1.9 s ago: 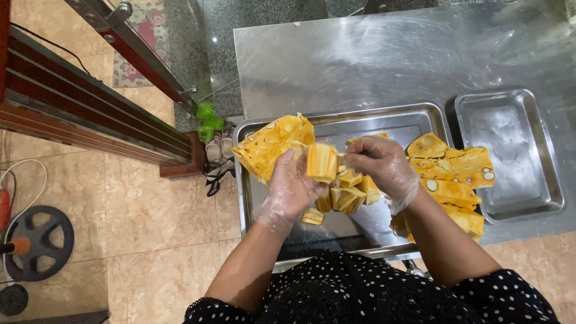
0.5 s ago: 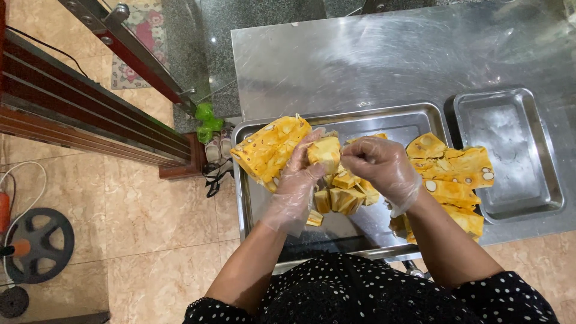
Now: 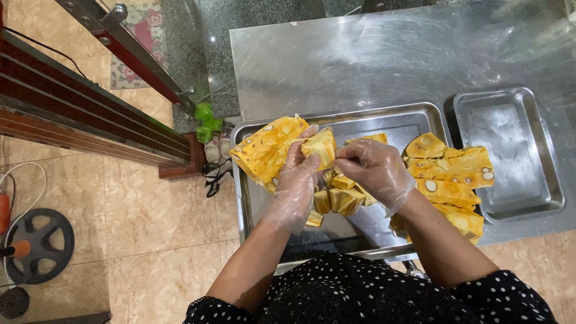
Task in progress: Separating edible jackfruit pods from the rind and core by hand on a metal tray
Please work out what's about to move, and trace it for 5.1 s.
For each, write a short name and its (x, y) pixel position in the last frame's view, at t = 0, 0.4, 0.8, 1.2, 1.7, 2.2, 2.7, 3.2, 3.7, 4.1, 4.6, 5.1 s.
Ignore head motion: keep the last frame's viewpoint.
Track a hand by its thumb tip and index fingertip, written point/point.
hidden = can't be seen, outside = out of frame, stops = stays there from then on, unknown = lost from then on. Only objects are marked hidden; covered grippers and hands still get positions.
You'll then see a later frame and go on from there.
yellow jackfruit pod: (320, 149) (319, 149) (321, 148) (323, 147) (328, 148) (328, 142) (327, 141) (335, 161) (316, 144) stops
left hand: (321, 151)/(313, 132) (324, 152)/(312, 128) (326, 155)/(310, 130) (329, 154)/(312, 129) (330, 148)/(322, 127) (328, 140)/(319, 122) (337, 148)/(318, 126) (335, 144)/(333, 138) (301, 135)/(312, 130) (305, 135)/(310, 126) (308, 138)/(309, 131) (310, 139)/(307, 129)
right hand: (336, 164)/(336, 156) (338, 161)/(336, 156) (339, 161)/(336, 157) (340, 159)/(340, 155) (345, 154)/(345, 156) (344, 146)/(345, 145) (339, 157)/(341, 143) (358, 133)/(351, 127) (345, 158)/(342, 134) (328, 156)/(335, 148) (327, 158)/(334, 150) (336, 150)/(337, 150)

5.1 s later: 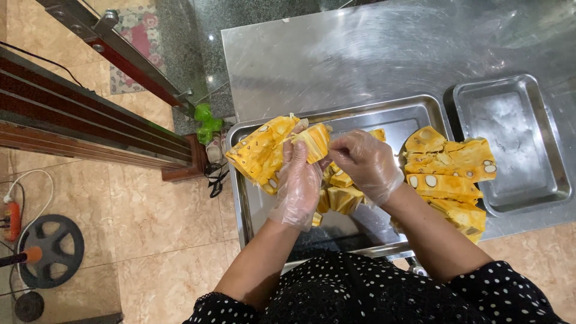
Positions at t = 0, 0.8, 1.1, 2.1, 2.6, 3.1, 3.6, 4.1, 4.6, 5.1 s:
yellow jackfruit pod: (312, 143) (317, 158) (310, 151) (319, 159) (329, 158) (325, 150) (328, 150) (325, 154) (321, 154) (319, 153)
left hand: (302, 139)/(300, 129) (302, 140)/(313, 141) (292, 136)/(312, 134) (316, 150)/(319, 128) (316, 150)/(310, 121) (326, 160)/(292, 117) (328, 160)/(293, 115) (330, 164)/(299, 117) (326, 163)/(293, 122) (326, 163)/(294, 121)
right hand: (329, 150)/(330, 150) (353, 134)/(364, 132) (340, 156)/(337, 164) (335, 156)/(332, 138) (339, 159)/(336, 141) (341, 159)/(341, 149) (341, 159)/(341, 150) (343, 165)/(341, 152) (335, 166)/(335, 154) (330, 167)/(332, 156)

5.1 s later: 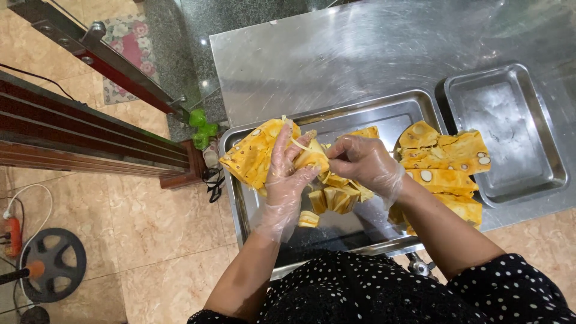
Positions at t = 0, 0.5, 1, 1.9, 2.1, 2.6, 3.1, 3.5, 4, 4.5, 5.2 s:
yellow jackfruit pod: (311, 157) (307, 151) (307, 150) (309, 146) (308, 148) (306, 149) (304, 142) (301, 139) (305, 140) (302, 140) (310, 140)
left hand: (318, 168)/(284, 127) (312, 160)/(275, 127) (314, 162)/(277, 123) (311, 158)/(272, 118) (310, 159)/(274, 118) (313, 163)/(272, 124) (294, 148)/(268, 122) (290, 143)/(264, 120) (307, 149)/(262, 125) (291, 139)/(272, 119) (306, 146)/(274, 121)
right hand: (323, 171)/(324, 159) (319, 157)/(324, 152) (320, 158)/(323, 151) (323, 153)/(326, 146) (326, 157)/(329, 150) (321, 156)/(328, 152) (324, 151)/(334, 146) (319, 151)/(320, 138) (322, 144)/(320, 138) (323, 144)/(327, 131) (324, 155)/(318, 116)

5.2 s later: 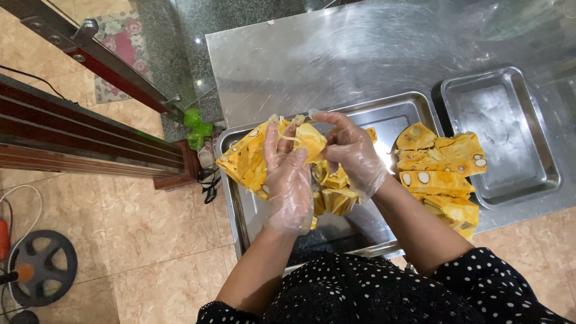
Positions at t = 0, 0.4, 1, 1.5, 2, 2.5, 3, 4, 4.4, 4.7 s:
yellow jackfruit pod: (309, 142) (306, 140) (311, 141) (313, 141) (295, 136) (301, 142) (314, 153) (326, 174) (328, 185) (328, 173)
left hand: (305, 148)/(272, 122) (302, 146)/(269, 122) (307, 148)/(275, 124) (308, 148)/(274, 123) (281, 132)/(269, 116) (296, 137)/(279, 125) (301, 141)/(295, 130) (336, 176)/(316, 131) (337, 197)/(318, 136) (344, 191)/(316, 120)
right hand: (323, 156)/(317, 118) (318, 156)/(314, 121) (318, 158)/(311, 122) (315, 156)/(310, 124) (329, 143)/(322, 124) (324, 137)/(323, 135) (337, 133)/(333, 135) (339, 175)/(332, 171) (356, 151)/(355, 150) (345, 157)/(338, 147)

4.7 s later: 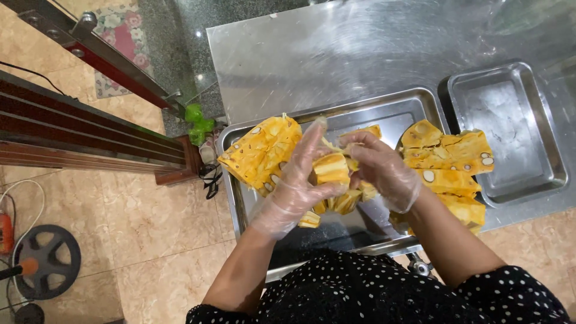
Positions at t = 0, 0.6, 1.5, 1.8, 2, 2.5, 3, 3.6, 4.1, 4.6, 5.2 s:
yellow jackfruit pod: (331, 170) (339, 165) (316, 157) (316, 158) (318, 159) (318, 161) (319, 161) (321, 161) (319, 161) (322, 159) (325, 159)
left hand: (347, 189)/(319, 116) (358, 189)/(301, 128) (336, 176)/(312, 130) (330, 171)/(319, 131) (329, 174)/(320, 136) (333, 177)/(323, 140) (324, 173)/(319, 141) (323, 171)/(319, 140) (336, 172)/(318, 139) (332, 172)/(319, 138) (344, 180)/(321, 139)
right hand: (349, 154)/(341, 143) (352, 160)/(337, 138) (333, 165)/(335, 162) (326, 166)/(331, 161) (330, 167)/(334, 164) (329, 171)/(333, 167) (330, 165)/(333, 161) (330, 167)/(333, 164) (334, 162)/(335, 163) (330, 164)/(335, 158) (341, 159)/(355, 154)

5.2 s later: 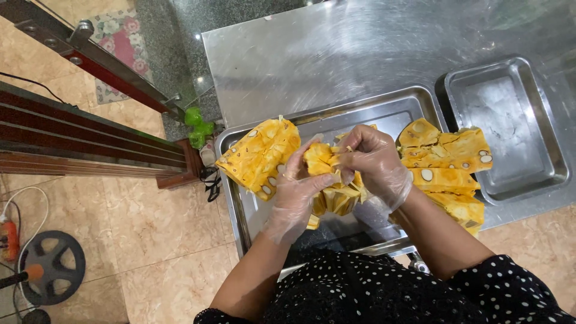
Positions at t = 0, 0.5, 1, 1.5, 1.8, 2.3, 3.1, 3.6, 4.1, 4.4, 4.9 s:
yellow jackfruit pod: (320, 160) (304, 157) (298, 160) (314, 160) (316, 161) (314, 162) (312, 165) (318, 166) stops
left hand: (340, 180)/(317, 141) (305, 164)/(292, 137) (279, 158)/(298, 134) (317, 174)/(281, 131) (316, 175)/(285, 133) (324, 179)/(286, 133) (332, 175)/(311, 143) (332, 178)/(321, 147) (331, 177)/(321, 147) (331, 180)/(323, 150) (333, 173)/(319, 150)
right hand: (336, 160)/(349, 154) (345, 154)/(358, 149) (332, 165)/(323, 149) (334, 166)/(331, 150) (337, 165)/(333, 150) (327, 167)/(328, 152) (328, 161)/(324, 155) (334, 164)/(328, 159) stops

